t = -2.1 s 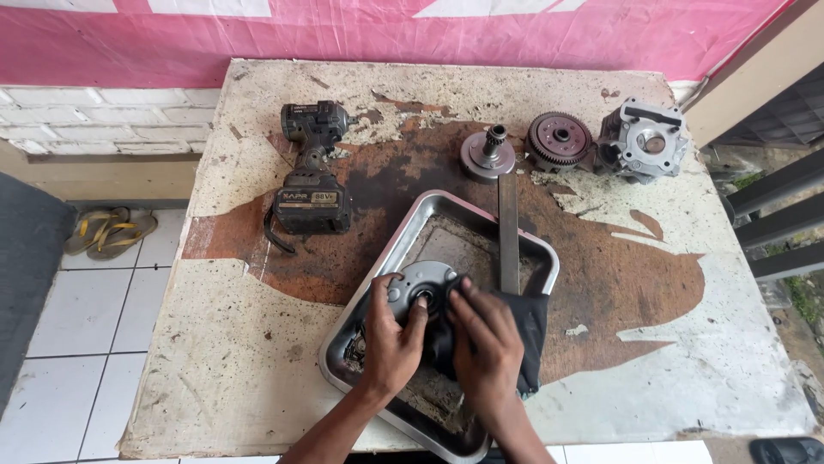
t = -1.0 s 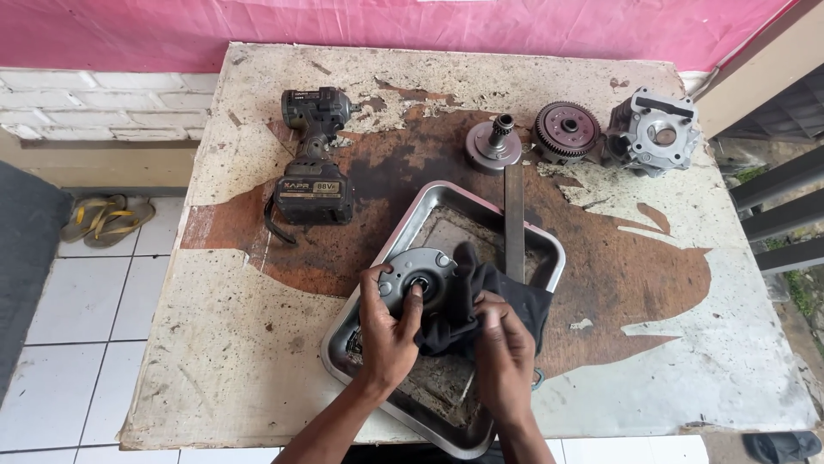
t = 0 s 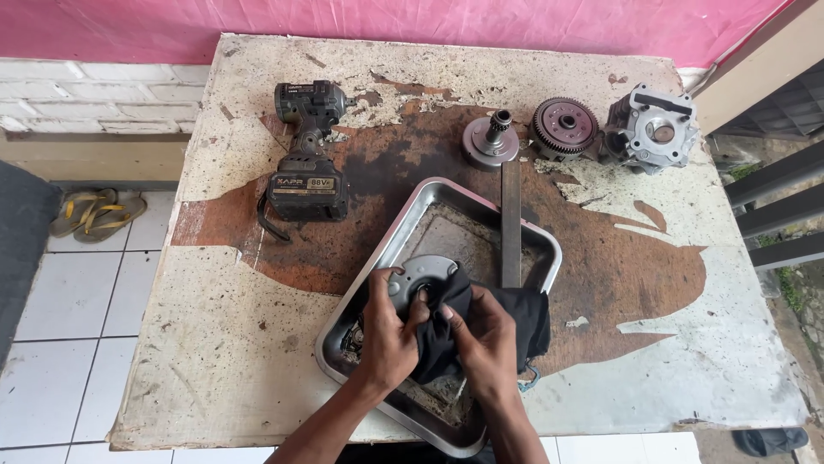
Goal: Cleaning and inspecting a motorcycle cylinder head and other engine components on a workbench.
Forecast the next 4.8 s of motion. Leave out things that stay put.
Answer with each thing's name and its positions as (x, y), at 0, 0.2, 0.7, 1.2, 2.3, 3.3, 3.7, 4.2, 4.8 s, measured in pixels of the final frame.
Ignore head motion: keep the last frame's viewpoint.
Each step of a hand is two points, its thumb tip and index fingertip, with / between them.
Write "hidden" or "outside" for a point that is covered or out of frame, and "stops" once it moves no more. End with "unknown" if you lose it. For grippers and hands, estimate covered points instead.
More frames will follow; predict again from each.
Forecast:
round metal clutch plate: (421, 284) (426, 285) (427, 284) (420, 286) (431, 290) (446, 303) (442, 316) (433, 306) (473, 282)
black cloth: (476, 322) (458, 325) (460, 329) (466, 332) (462, 343) (468, 342) (462, 357) (452, 363) (451, 339)
left hand: (427, 300)/(405, 275) (436, 301)/(414, 278) (433, 299)/(412, 283) (422, 299)/(400, 281) (443, 310)/(425, 291) (447, 325)/(443, 299) (450, 346)/(459, 309) (441, 338)/(437, 290) (434, 313)/(403, 244)
right hand: (442, 315)/(445, 293) (476, 278)/(456, 297) (476, 288)/(466, 312) (440, 333)/(442, 312) (462, 311)/(463, 308) (480, 323)/(478, 311) (457, 316)/(476, 336) (463, 324)/(460, 326) (486, 318)/(487, 303)

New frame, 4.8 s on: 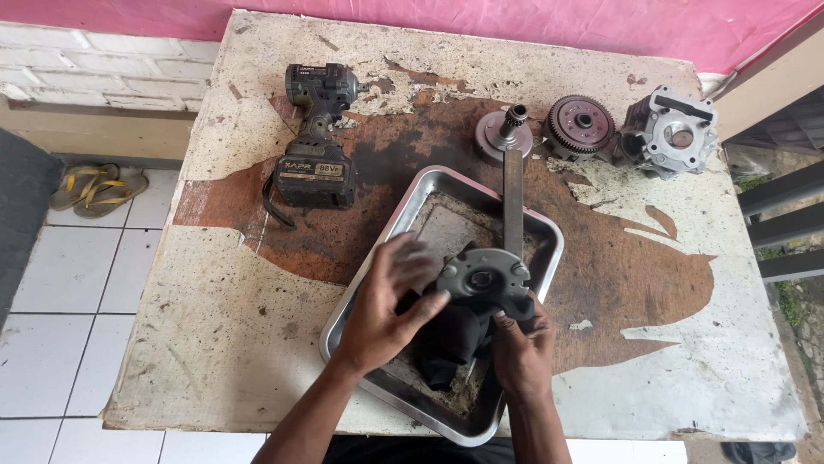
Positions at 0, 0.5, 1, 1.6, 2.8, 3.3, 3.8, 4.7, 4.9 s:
round metal clutch plate: (483, 277) (471, 266) (469, 261) (456, 259) (470, 266) (474, 265) (477, 271) (447, 255) (454, 263)
black cloth: (457, 333) (452, 293) (460, 301) (448, 313) (453, 316) (456, 313) (460, 323) (454, 319) (459, 325)
left hand: (445, 305)/(416, 234) (455, 299)/(454, 278) (452, 309)/(449, 295) (447, 302)/(441, 288) (457, 314)/(447, 292) (456, 315)/(444, 296) (453, 325)/(445, 312) (422, 306)/(422, 278) (431, 315)/(435, 278)
right hand: (494, 314)/(496, 298) (477, 304)/(479, 290) (494, 280)/(494, 272) (462, 302)/(474, 263) (486, 295)/(484, 297) (482, 295)/(485, 289) (492, 299)/(485, 297) (500, 334)/(493, 314) (510, 327)/(499, 312)

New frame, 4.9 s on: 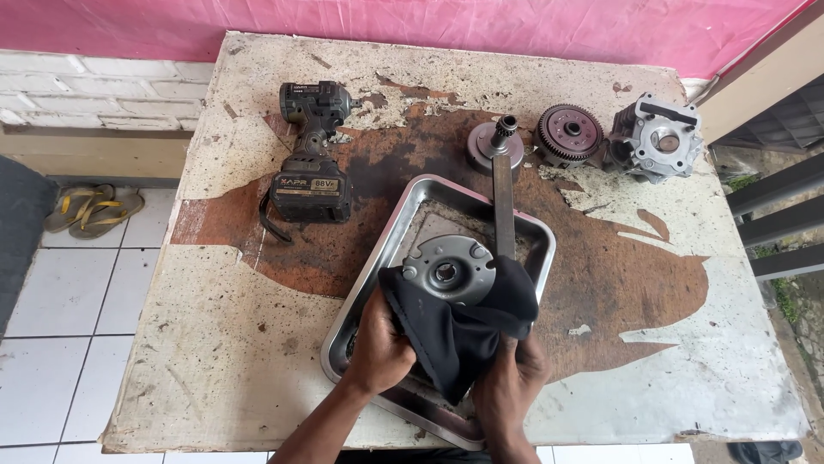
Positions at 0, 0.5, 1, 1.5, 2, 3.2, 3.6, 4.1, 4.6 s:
round metal clutch plate: (448, 269) (474, 268) (470, 270) (470, 277) (467, 275) (461, 270) (460, 272) (457, 268) (472, 271)
black cloth: (455, 330) (458, 323) (444, 320) (443, 318) (444, 318) (452, 314) (447, 317) (444, 314) (453, 317)
left hand: (426, 321)/(430, 284) (454, 328)/(448, 295) (447, 324)/(438, 308) (452, 310)/(449, 300) (451, 315)/(441, 312) (443, 311)/(437, 310) (440, 304)/(437, 293) (446, 312)/(438, 310) (432, 306)/(435, 302)
right hand: (505, 331)/(493, 316) (495, 301)/(483, 300) (492, 307)/(482, 295) (468, 302)/(472, 289) (475, 305)/(475, 295) (491, 294)/(479, 302) (477, 309)/(473, 296) (473, 312)/(472, 320) (490, 308)/(486, 293)

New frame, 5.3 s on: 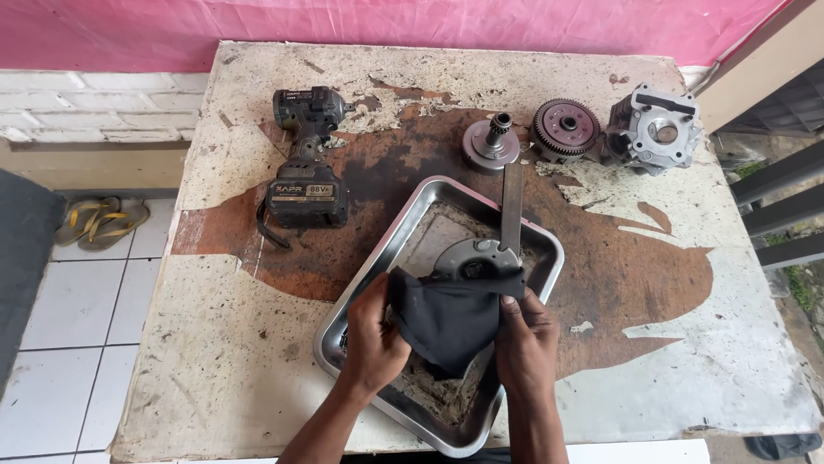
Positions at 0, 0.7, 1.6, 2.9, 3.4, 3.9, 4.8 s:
round metal clutch plate: (476, 262) (455, 275) (440, 275) (454, 279) (460, 286) stops
black cloth: (451, 316) (438, 318) (432, 321) (451, 323) (456, 328) stops
left hand: (421, 300)/(420, 306) (445, 317)/(421, 293) (431, 311)/(423, 281) (425, 314)/(437, 283) (439, 314)/(445, 290) stops
right hand: (504, 299)/(496, 282) (475, 312)/(468, 299) (454, 322)/(448, 308) (472, 313)/(479, 283) (474, 314)/(479, 304) (482, 307)/(480, 304) (473, 319)/(481, 309)

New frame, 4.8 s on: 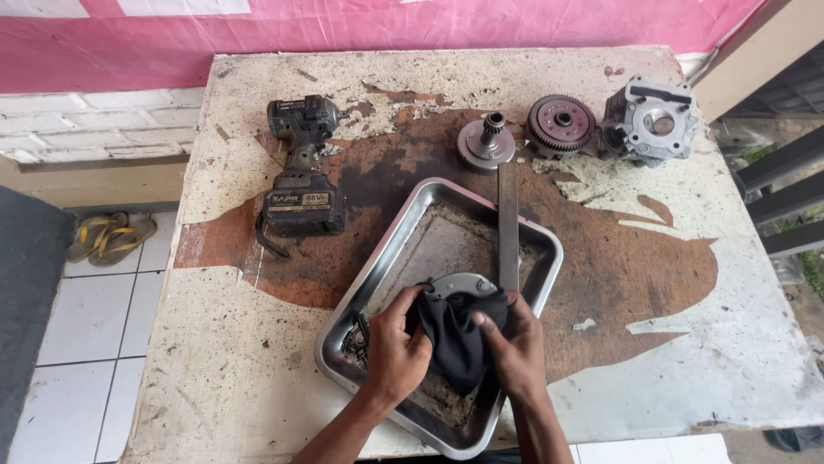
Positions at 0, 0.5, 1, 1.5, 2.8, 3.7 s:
round metal clutch plate: (461, 289) (449, 283) (448, 285) (451, 291) (452, 287) (430, 177)
black cloth: (457, 333) (449, 329) (449, 334) (449, 333) (425, 384) (404, 365)
left hand: (437, 318)/(443, 296) (432, 307)/(431, 288) (429, 312)/(430, 292) (436, 316)/(435, 296) (414, 319)/(425, 296) (375, 283)/(375, 245)
right hand: (471, 320)/(479, 309) (466, 319)/(467, 313) (469, 321)/(467, 318) (475, 316)/(471, 314) (520, 294)/(482, 276) (460, 142)/(423, 151)

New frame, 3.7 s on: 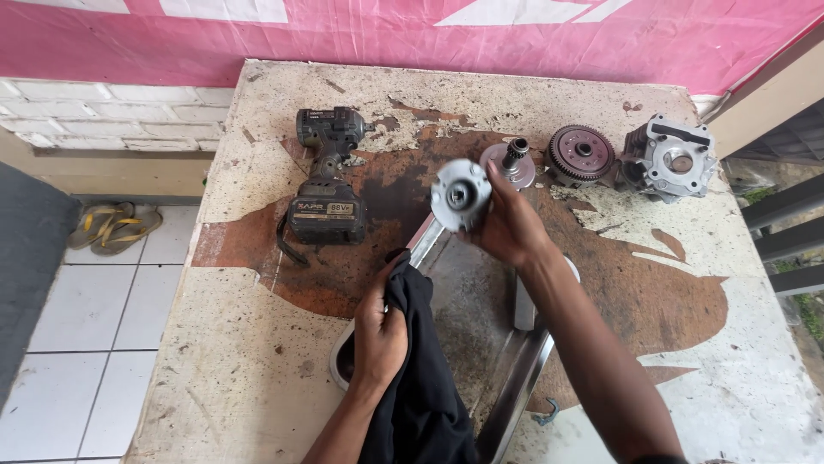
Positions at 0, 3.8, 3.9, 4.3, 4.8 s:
round metal clutch plate: (460, 195) (438, 164) stops
black cloth: (418, 380) (667, 407) stops
motorcycle cylinder head: (669, 159) (657, 153) (666, 154) (708, 198) (498, 322)
right hand: (495, 164)/(455, 169) (628, 169)/(677, 151) (634, 166)/(686, 154) (741, 197)/(698, 159) (547, 299)/(512, 267)

